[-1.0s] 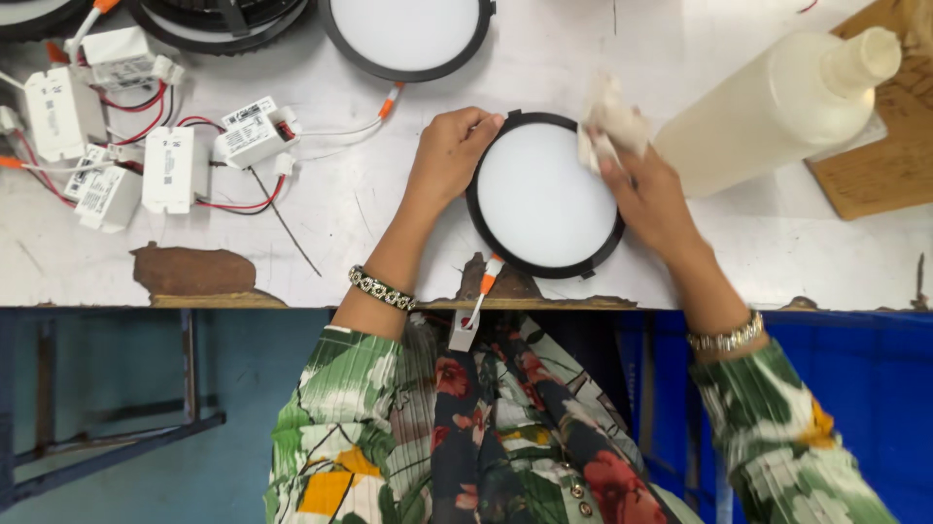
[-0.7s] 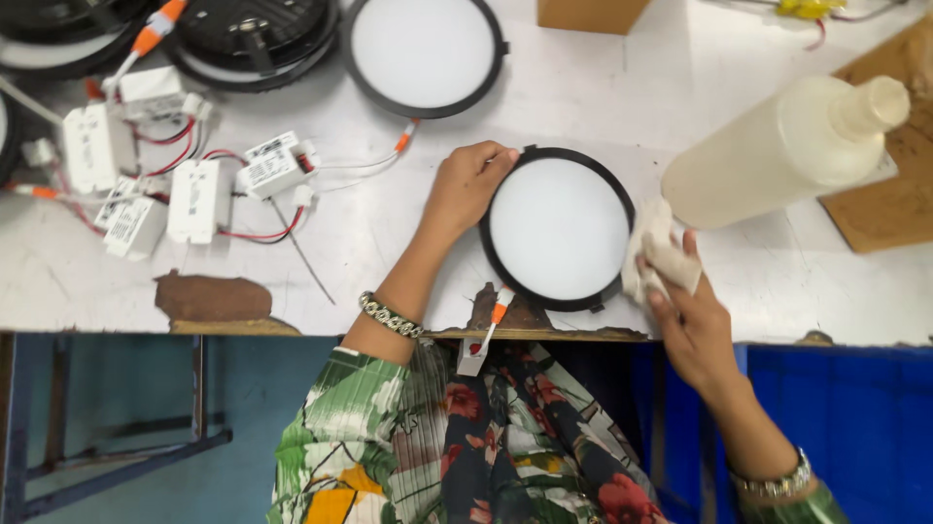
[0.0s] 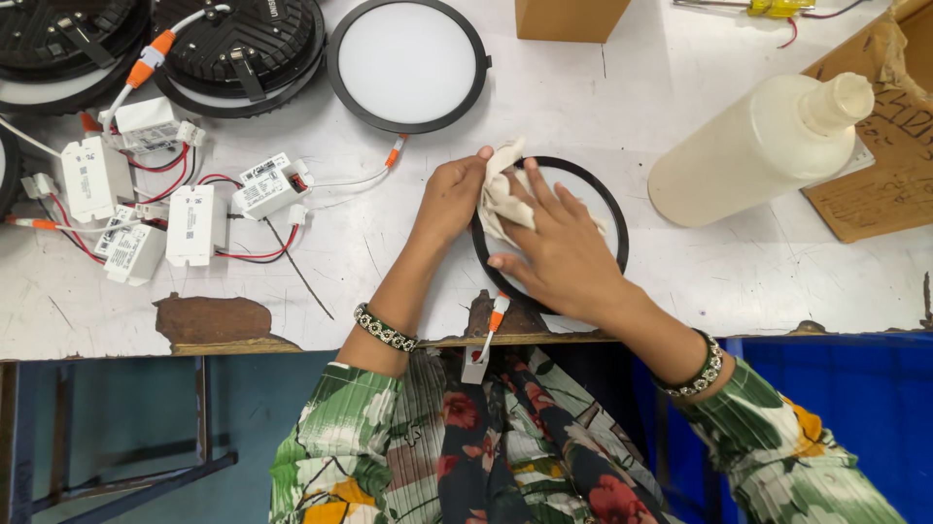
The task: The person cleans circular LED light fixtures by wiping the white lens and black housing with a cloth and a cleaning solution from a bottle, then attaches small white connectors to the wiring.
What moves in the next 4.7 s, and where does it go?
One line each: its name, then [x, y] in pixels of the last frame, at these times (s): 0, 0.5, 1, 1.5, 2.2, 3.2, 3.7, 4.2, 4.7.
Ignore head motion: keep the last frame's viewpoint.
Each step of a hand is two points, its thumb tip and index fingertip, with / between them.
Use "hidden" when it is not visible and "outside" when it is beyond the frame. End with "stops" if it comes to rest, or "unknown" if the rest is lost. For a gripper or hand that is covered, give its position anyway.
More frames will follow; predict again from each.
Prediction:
round LED light with black rim and white lens: [551, 234] [550, 236] [557, 250] [560, 251] [551, 250] [545, 241] [551, 237] [554, 222] [549, 218]
white cleaning cloth: [506, 192] [543, 136] [517, 182] [503, 222] [640, 245] [526, 271] [560, 237] [571, 276] [631, 234]
left hand: [487, 153]/[499, 184] [490, 160]/[488, 183] [490, 156]/[501, 174] [492, 144]/[498, 163] [516, 175]/[515, 176] [506, 165]/[511, 159] [505, 163]/[512, 160] [500, 154]/[506, 150] [498, 156]/[501, 151]
right hand: [498, 249]/[502, 199] [534, 184]/[539, 165] [517, 230]/[523, 199] [499, 288]/[487, 241] [628, 293]/[620, 265] [526, 353]/[517, 282] [563, 280]/[554, 241] [585, 321]/[568, 279] [647, 262]/[616, 247]

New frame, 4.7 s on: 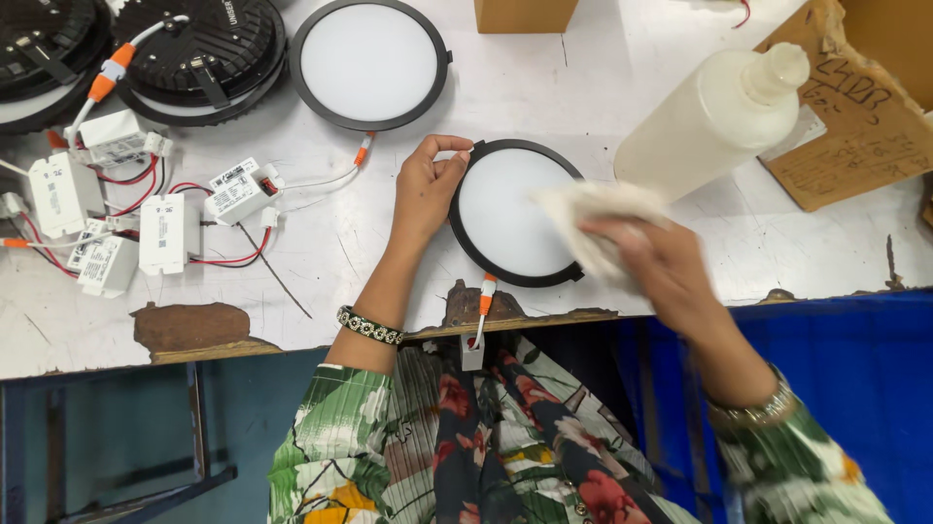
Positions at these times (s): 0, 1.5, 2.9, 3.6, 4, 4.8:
round LED light with black rim and white lens: [520, 213] [537, 206] [543, 198] [532, 209] stops
white cleaning cloth: [601, 221] [584, 138] [631, 228] [574, 224] [496, 262] [712, 274]
left hand: [463, 154]/[467, 149] [470, 144]/[467, 136] [475, 143]/[478, 144] [484, 198]/[459, 191] stops
right hand: [618, 248]/[588, 236] [561, 206]/[569, 134] [609, 281]/[627, 224] [577, 293]/[585, 232] [516, 301]/[505, 279] [724, 289]/[772, 247]

